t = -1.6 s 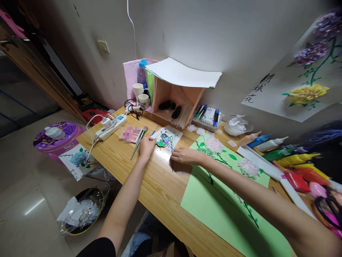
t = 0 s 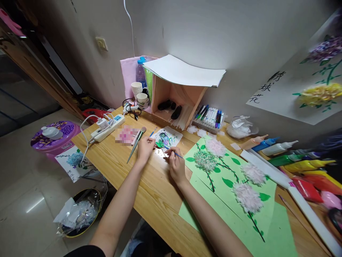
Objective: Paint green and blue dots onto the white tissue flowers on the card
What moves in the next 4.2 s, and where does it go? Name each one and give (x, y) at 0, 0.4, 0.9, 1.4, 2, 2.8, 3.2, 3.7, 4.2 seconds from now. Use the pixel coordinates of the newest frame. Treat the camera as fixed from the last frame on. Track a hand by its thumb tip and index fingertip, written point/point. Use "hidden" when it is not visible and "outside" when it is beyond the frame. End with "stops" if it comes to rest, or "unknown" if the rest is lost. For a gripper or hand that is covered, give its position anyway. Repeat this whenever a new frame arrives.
thin blue paintbrush: (174, 151) (174, 153) (178, 150) (177, 150) (179, 151) (178, 151) (179, 151) (179, 151) (192, 156)
right hand: (172, 151)/(167, 153) (173, 151)/(168, 153) (179, 149)/(175, 150) (178, 149)/(173, 150) (180, 149)/(175, 150) (179, 149)/(174, 150) (180, 150)/(175, 151) (181, 149)/(176, 151) (196, 155)/(190, 157)

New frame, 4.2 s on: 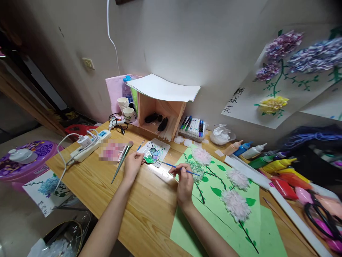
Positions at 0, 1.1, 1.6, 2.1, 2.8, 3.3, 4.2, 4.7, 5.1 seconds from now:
thin blue paintbrush: (179, 168) outside hidden hidden outside outside outside outside outside
green card with tissue flowers: (219, 182) (229, 187) (258, 186) (279, 182) (269, 178) stops
left hand: (144, 153)/(144, 156) (190, 165)/(186, 170) (203, 161)/(195, 164) (212, 167)/(204, 168) (219, 169)/(213, 167) stops
right hand: (183, 167)/(177, 170) outside unknown

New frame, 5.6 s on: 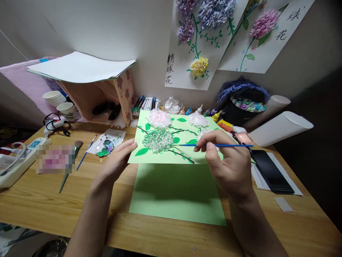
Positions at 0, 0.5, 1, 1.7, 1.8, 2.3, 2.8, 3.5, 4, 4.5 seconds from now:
thin blue paintbrush: (214, 146) (202, 228) (118, 152) (117, 153) (117, 154) (116, 154) (115, 154) (118, 151) stops
green card with tissue flowers: (178, 136) (169, 125) (150, 110) (148, 126) (148, 127) (149, 127) (151, 126) (151, 124) stops
left hand: (144, 144)/(146, 142) (112, 141)/(119, 137) (89, 113)/(96, 115) (105, 123)/(113, 122) stops
right hand: (207, 143)/(199, 150) (225, 247)/outside (117, 151)/(114, 153) (118, 151)/(115, 153) (116, 152)/(114, 154) (116, 153)/(113, 155) (115, 154)/(112, 156) (117, 151)/(114, 153) stops

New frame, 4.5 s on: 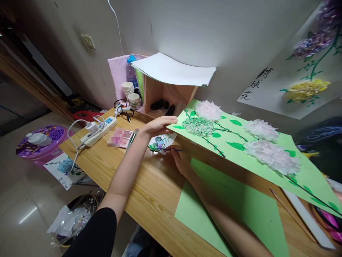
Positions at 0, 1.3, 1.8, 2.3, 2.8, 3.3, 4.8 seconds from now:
thin blue paintbrush: (172, 149) hidden outside outside (335, 184) (332, 184) (341, 188)
green card with tissue flowers: (239, 140) (244, 144) (245, 165) (264, 190) (263, 192) stops
left hand: (181, 122)/(184, 122) (188, 127)/(191, 125) (195, 133)/(195, 134) (206, 138)/(204, 140) stops

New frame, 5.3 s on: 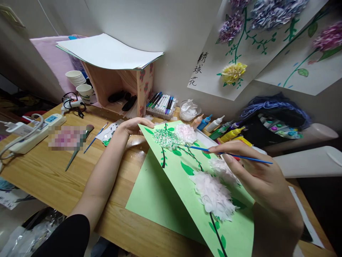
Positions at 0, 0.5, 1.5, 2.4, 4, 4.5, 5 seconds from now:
thin blue paintbrush: (228, 154) (221, 155) (226, 155) (224, 151) hidden (146, 200) (124, 142)
green card with tissue flowers: (199, 169) (199, 169) (199, 169) (199, 168) (200, 165) (178, 120) (169, 120)

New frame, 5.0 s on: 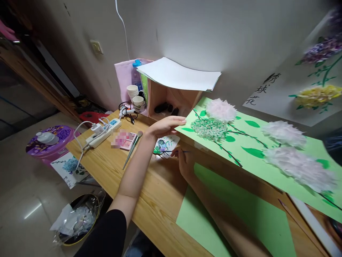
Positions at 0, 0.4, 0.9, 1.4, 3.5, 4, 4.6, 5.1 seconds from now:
thin blue paintbrush: (176, 151) (176, 150) (174, 150) (172, 151) hidden outside (307, 176) (302, 176)
green card with tissue flowers: (254, 143) (247, 142) (249, 144) (249, 148) (251, 152) (248, 160) stops
left hand: (191, 124)/(194, 123) (189, 124)/(193, 123) (189, 125)/(193, 124) (188, 125)/(191, 125) (194, 127)/(192, 128) (203, 132)/(199, 136) (211, 136)/(205, 140) (210, 136)/(205, 139)

